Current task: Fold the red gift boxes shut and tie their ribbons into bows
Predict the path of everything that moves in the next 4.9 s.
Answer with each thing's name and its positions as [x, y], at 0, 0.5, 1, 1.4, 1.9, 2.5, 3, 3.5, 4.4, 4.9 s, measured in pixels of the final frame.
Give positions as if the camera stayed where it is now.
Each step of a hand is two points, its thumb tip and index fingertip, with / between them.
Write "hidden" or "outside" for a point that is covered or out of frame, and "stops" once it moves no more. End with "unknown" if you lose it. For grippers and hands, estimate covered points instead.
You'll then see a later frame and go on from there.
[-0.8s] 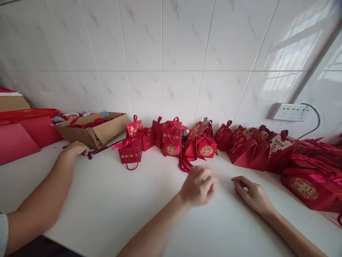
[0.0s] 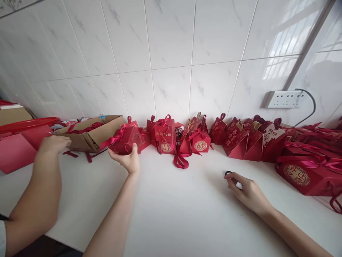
red gift box with gold emblem and satin bow: [127, 139] [210, 175] [211, 181] [214, 186] [213, 185] [216, 193] [215, 194] [218, 196] stops
left hand: [134, 144]/[108, 146] [205, 186]/[198, 177] [193, 165]/[195, 170] [197, 166]/[193, 170] [204, 175]/[192, 183] [212, 214]/[194, 222] [211, 167]/[203, 165] [206, 172]/[196, 179] [203, 173]/[192, 180] [205, 171]/[193, 182]
right hand: [227, 179]/[225, 181] [220, 184]/[216, 168] [229, 171]/[222, 171] [242, 168]/[241, 187] [226, 183]/[241, 201] [236, 211]/[252, 228] [228, 192]/[238, 188] [228, 174]/[235, 190] [230, 175]/[233, 187] [231, 174]/[233, 187]

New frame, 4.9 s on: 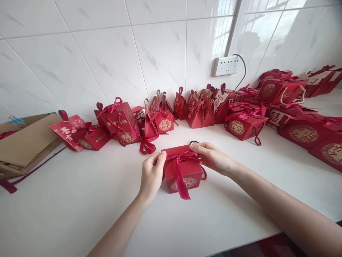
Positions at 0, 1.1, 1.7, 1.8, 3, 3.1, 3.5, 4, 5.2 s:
left hand: [165, 152]/[155, 167] [166, 154]/[155, 168] [166, 154]/[155, 167] [166, 154]/[155, 168] [168, 154]/[158, 168] [168, 154]/[158, 167] [170, 155]/[159, 169] stops
right hand: [187, 147]/[192, 158] [189, 149]/[196, 156] [196, 158]/[193, 156] [195, 159]/[192, 157] [192, 154]/[195, 157] [194, 152]/[197, 155] [198, 149]/[205, 156] [197, 152]/[199, 151] [194, 153]/[200, 157]

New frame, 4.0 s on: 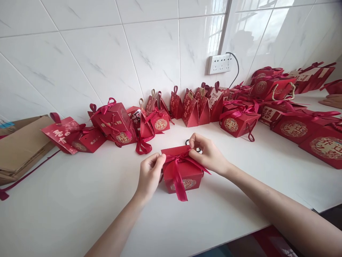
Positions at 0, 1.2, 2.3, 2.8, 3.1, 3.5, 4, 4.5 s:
right hand: [192, 151]/[194, 150] [188, 152]/[194, 156] [193, 150]/[188, 149] [193, 147]/[194, 152] [195, 151]/[188, 150] [193, 152]/[187, 152] [187, 145]/[190, 150] [191, 163]/[190, 161]

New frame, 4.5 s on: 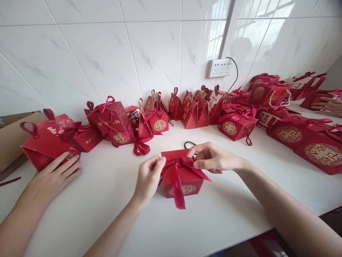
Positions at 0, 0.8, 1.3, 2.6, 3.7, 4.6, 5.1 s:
red gift box with gold emblem and satin bow: [182, 173] [182, 174] [182, 174] [183, 175] [183, 175] [175, 156] [175, 157]
left hand: [165, 158]/[152, 172] [165, 158]/[153, 172] [165, 158]/[153, 172] [165, 159]/[153, 173] [167, 159]/[154, 172] [167, 170]/[163, 180] [176, 175]/[169, 183]
right hand: [191, 166]/[190, 164] [187, 148]/[198, 156] [186, 152]/[198, 158] [188, 153]/[204, 161] [188, 150]/[202, 159] [181, 171]/[177, 142] [179, 171]/[180, 141]

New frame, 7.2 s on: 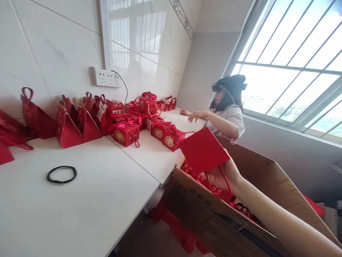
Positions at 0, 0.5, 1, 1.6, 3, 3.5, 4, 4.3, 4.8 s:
red gift box with gold emblem and satin bow: [204, 151] [216, 154] [189, 180] [196, 188] hidden hidden hidden hidden hidden
red gift box with satin bow and cord handles: [173, 139] [173, 139] [173, 139] [173, 139] [173, 139] [173, 139] [107, 159] outside outside
right hand: [214, 146]/[199, 151] [214, 163]/[224, 146] [198, 205]/[194, 181] [205, 204]/[205, 175] unknown

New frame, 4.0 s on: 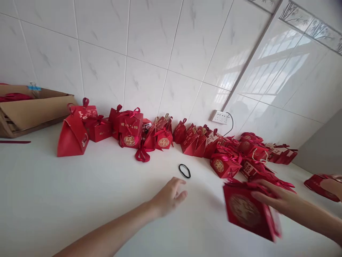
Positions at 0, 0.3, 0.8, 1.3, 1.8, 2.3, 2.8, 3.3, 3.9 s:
red gift box with satin bow and cord handles: [215, 176] [167, 157] [164, 172] [173, 183] [162, 201] [169, 203] [179, 207] [185, 202] [179, 194]
black hair tie: [184, 171] [184, 171] [184, 171] [197, 165] [192, 165] stops
left hand: [186, 193]/[186, 186] [148, 156]/[148, 152] [157, 158]/[161, 163] [163, 163]/[163, 175] unknown

